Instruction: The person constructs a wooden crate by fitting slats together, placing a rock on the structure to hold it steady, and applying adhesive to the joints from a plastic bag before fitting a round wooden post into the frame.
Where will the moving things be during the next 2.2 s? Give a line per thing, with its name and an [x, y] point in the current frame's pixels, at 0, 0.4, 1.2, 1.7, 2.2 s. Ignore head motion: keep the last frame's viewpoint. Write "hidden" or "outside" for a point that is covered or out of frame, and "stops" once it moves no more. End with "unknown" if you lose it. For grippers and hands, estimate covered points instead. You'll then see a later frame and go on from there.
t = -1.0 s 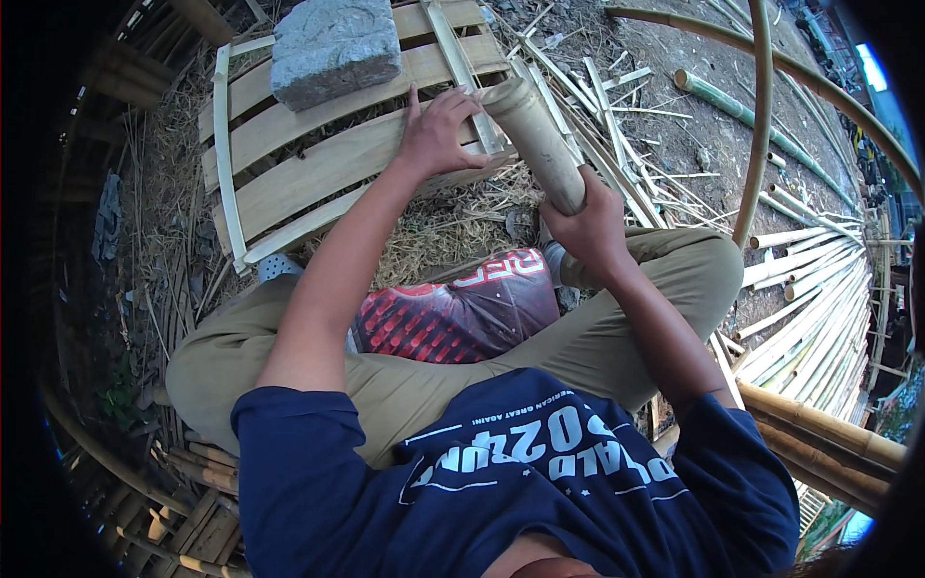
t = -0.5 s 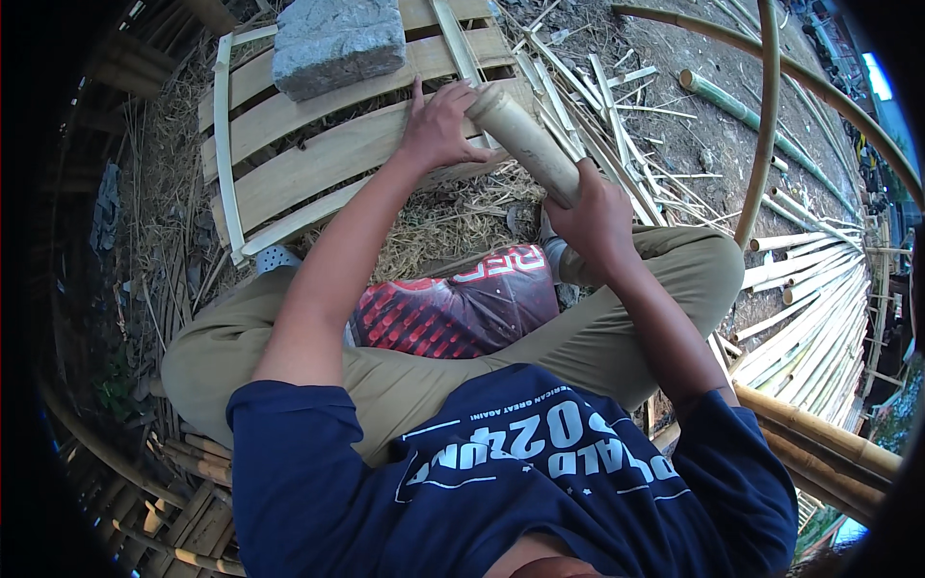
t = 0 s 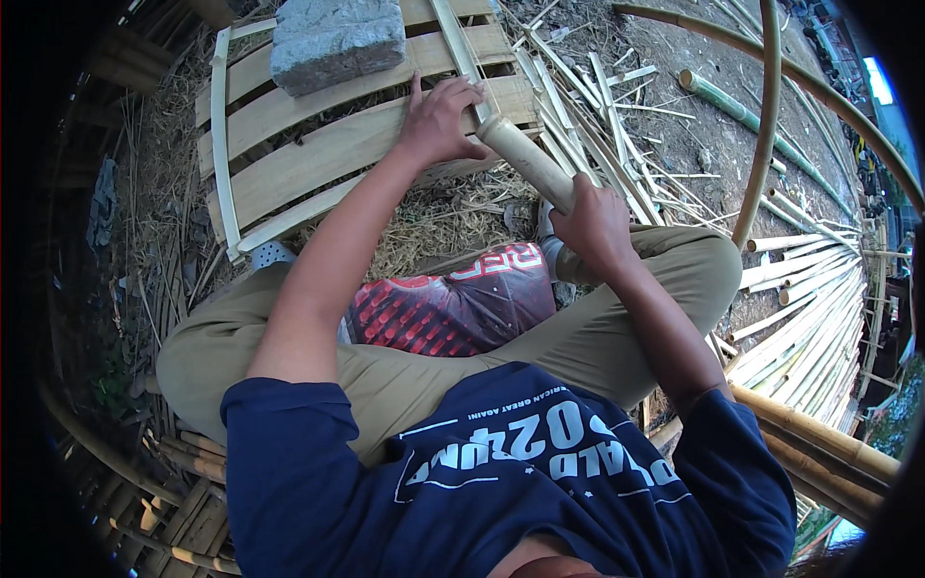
short thick bamboo tube: [532, 165] [523, 143] [524, 160] [549, 143] [527, 166]

